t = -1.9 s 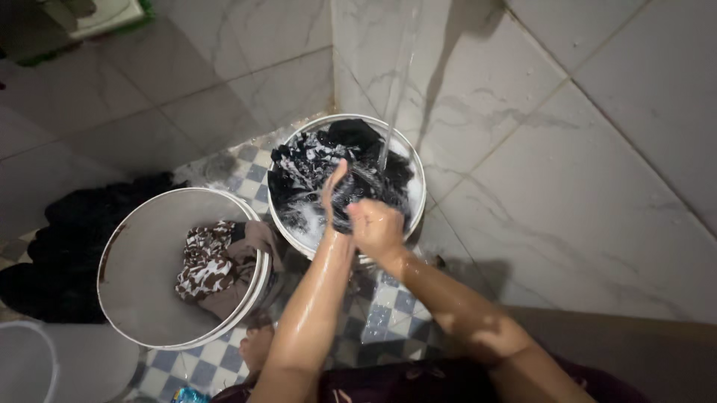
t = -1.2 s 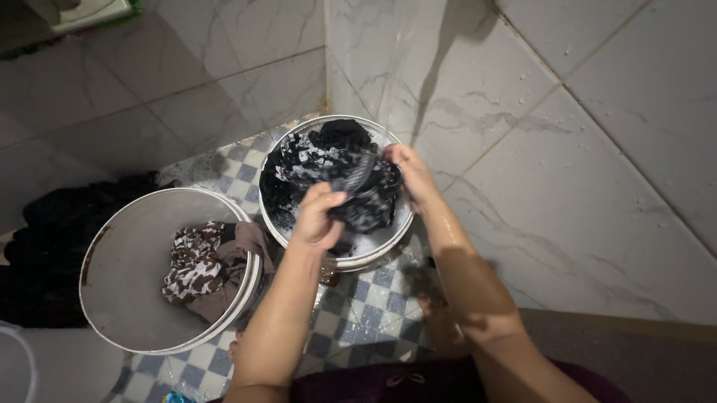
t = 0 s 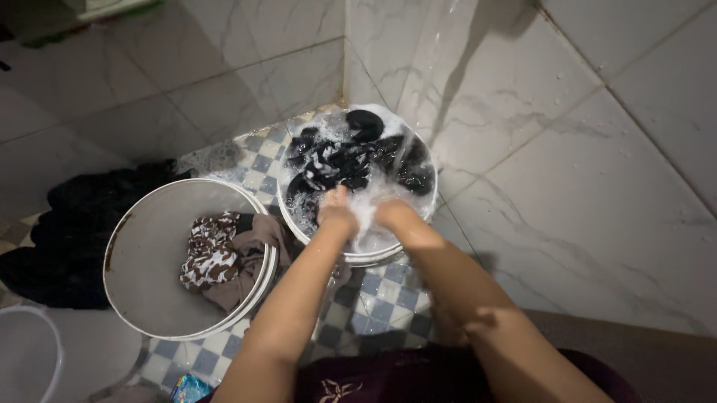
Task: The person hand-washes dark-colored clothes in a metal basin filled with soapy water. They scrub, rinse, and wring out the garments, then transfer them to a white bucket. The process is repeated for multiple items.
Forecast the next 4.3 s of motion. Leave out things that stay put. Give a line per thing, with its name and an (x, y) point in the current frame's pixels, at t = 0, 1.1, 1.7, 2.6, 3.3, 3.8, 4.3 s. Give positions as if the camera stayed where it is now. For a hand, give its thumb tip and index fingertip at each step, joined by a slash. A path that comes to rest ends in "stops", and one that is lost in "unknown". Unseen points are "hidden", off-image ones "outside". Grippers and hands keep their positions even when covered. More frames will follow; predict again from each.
black garment with white geometric bands: (356, 193) (365, 188) (388, 190) (354, 175) (378, 197) (362, 181) (359, 181)
left hand: (350, 222)/(347, 200) (347, 179)/(359, 176) (389, 210)/(376, 215) (332, 162)/(356, 161) (359, 169)/(361, 149) (334, 159)/(379, 167) (366, 165)/(369, 168)
right hand: (371, 214)/(369, 195) (369, 172)/(367, 173) (420, 130)/(393, 147) (362, 163)/(362, 167) (402, 167)/(392, 162) (344, 227)/(345, 222) (369, 174)/(363, 174)

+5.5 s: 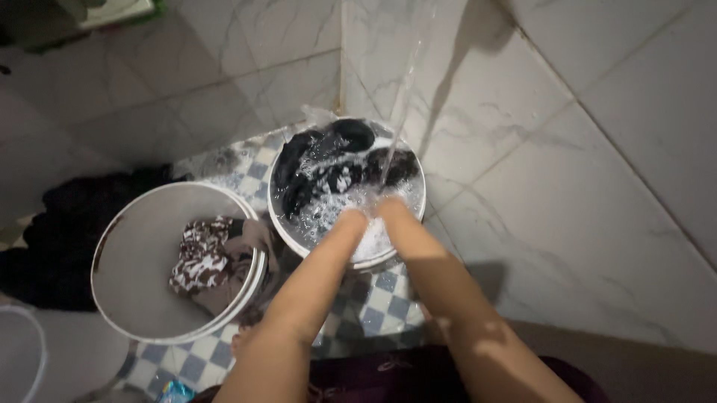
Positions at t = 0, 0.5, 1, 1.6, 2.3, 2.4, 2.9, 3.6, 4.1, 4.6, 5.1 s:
black garment with white geometric bands: (353, 196) (353, 198) (334, 192) (362, 207) (316, 219) (318, 223) (345, 202) (339, 164) (380, 179) (390, 180) (373, 197)
left hand: (364, 218)/(364, 218) (359, 176)/(347, 175) (343, 171)/(325, 175) (327, 201)/(329, 168) (371, 236)/(375, 208) (382, 228)/(383, 201) (393, 218)/(369, 174) (332, 152)/(334, 141) (329, 177)/(361, 180) (328, 172)/(357, 175) (342, 182)/(385, 177)
right hand: (365, 216)/(362, 200) (379, 216)/(387, 194) (347, 215)/(346, 198) (402, 170)/(384, 153) (368, 225)/(360, 206) (367, 222)/(359, 203) (392, 176)/(395, 164) (353, 188)/(376, 153) (379, 182)/(394, 146) (438, 149)/(429, 138) (396, 173)/(374, 166)

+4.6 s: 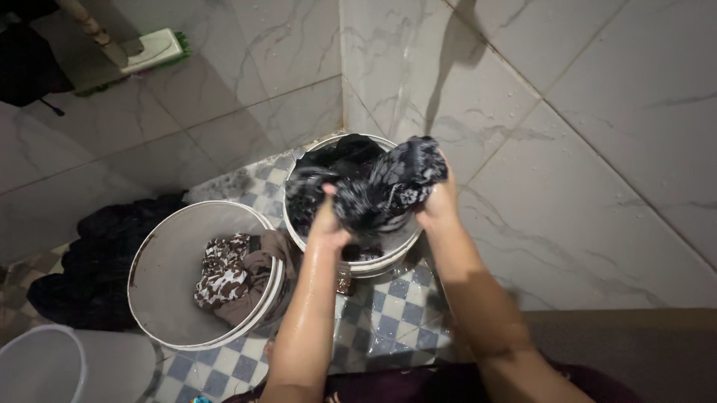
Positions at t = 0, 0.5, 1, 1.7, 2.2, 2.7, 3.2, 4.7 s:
black garment with white geometric bands: (387, 188) (367, 203) (365, 209) (337, 212) (227, 265) (230, 275) stops
black garment with pale floral print: hidden hidden hidden hidden (344, 194) (378, 206) (362, 230) (350, 207)
left hand: (329, 184)/(356, 186) (341, 189)/(380, 183) (310, 216)/(371, 192) (364, 225)/(351, 202) (253, 237)/(224, 204) (347, 217)/(342, 186) (353, 247)/(352, 235) (337, 193)/(341, 197)
right hand: (426, 156)/(417, 147) (391, 181)/(370, 176) (390, 162)/(372, 159) (329, 186)/(346, 182) (335, 221)/(330, 209) (392, 177)/(396, 170) (370, 240)/(368, 232) (348, 210)/(353, 220)

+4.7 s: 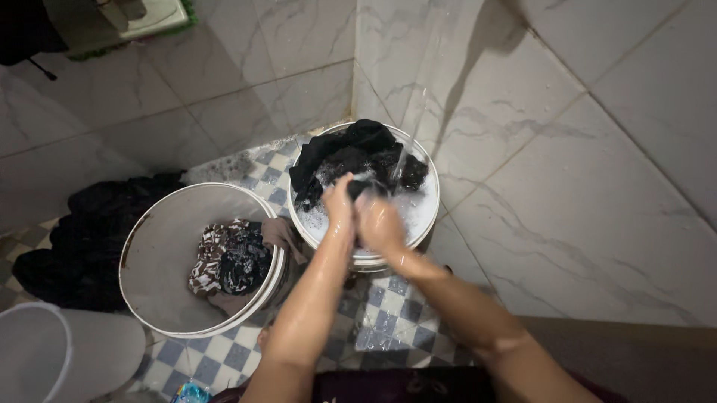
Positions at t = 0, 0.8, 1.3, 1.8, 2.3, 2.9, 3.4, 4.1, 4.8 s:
black garment with pale floral print: (363, 196) (371, 180) (356, 215) (368, 190) (373, 196) (374, 204) (367, 190) (358, 216) (378, 203)
left hand: (350, 180)/(354, 184) (268, 139)/(268, 153) (346, 243)/(350, 214) (352, 184)/(339, 169) (357, 193)/(365, 190) (372, 182)/(373, 196) (309, 151)/(328, 158) (352, 232)/(352, 221) (348, 179)/(338, 174)
right hand: (362, 199)/(365, 210) (457, 138)/(446, 142) (374, 235)/(367, 218) (402, 168)/(396, 162) (376, 187)/(378, 192) (381, 198)/(381, 202) (377, 223)/(371, 183) (385, 233)/(369, 212) (392, 187)/(403, 179)

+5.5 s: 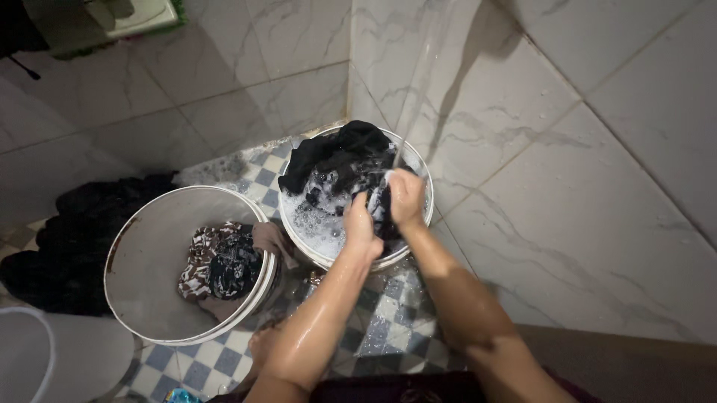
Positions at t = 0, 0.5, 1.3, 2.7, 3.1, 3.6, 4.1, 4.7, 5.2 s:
black garment with pale floral print: (379, 207) (359, 193) (365, 217) (379, 196) (354, 219) (393, 207) (250, 229) (223, 271) (223, 271)
dark brown garment: (361, 170) (361, 170) (361, 170) (361, 170) (361, 170) (361, 170) (361, 170) (361, 170) (363, 196)
left hand: (353, 190)/(363, 188) (356, 182)/(350, 171) (355, 240)/(357, 207) (352, 182)/(354, 179) (352, 188)/(345, 184) (410, 224)/(399, 208) (266, 239)/(264, 204) (221, 237)/(220, 223) (369, 225)/(363, 192)
right hand: (384, 185)/(382, 192) (385, 207)/(386, 184) (382, 230)/(371, 207) (374, 198)/(373, 170) (339, 253)/(372, 196) (399, 179)/(382, 184) (297, 187)/(289, 183) (261, 249)/(255, 240) (381, 203)/(388, 166)

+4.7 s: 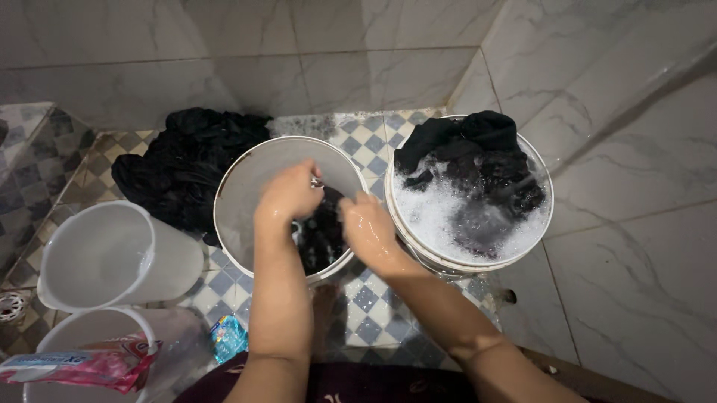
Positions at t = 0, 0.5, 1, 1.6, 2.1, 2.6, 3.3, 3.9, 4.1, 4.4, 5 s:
dark brown garment: (493, 182) (478, 187) (519, 204) (463, 197) (461, 206) (500, 212) (465, 185) (483, 188) (470, 194) (464, 186) (494, 206)
left hand: (314, 190)/(314, 175) (461, 217)/(462, 181) (474, 215)/(466, 158) (434, 178)/(439, 172) (433, 211)/(431, 201) (444, 167)/(453, 164) (441, 173)/(449, 174) (435, 187)/(419, 164) (452, 239)/(459, 188) (448, 230)/(463, 200) (435, 146)/(457, 150)
right hand: (345, 211)/(341, 200) (475, 198)/(495, 161) (516, 191)/(527, 171) (470, 225)/(461, 211) (459, 215)/(456, 195) (414, 225)/(423, 215) (474, 163)/(467, 176) (502, 236)/(499, 210) (464, 230)/(455, 218) (459, 220)/(445, 210) (462, 219)/(454, 181)

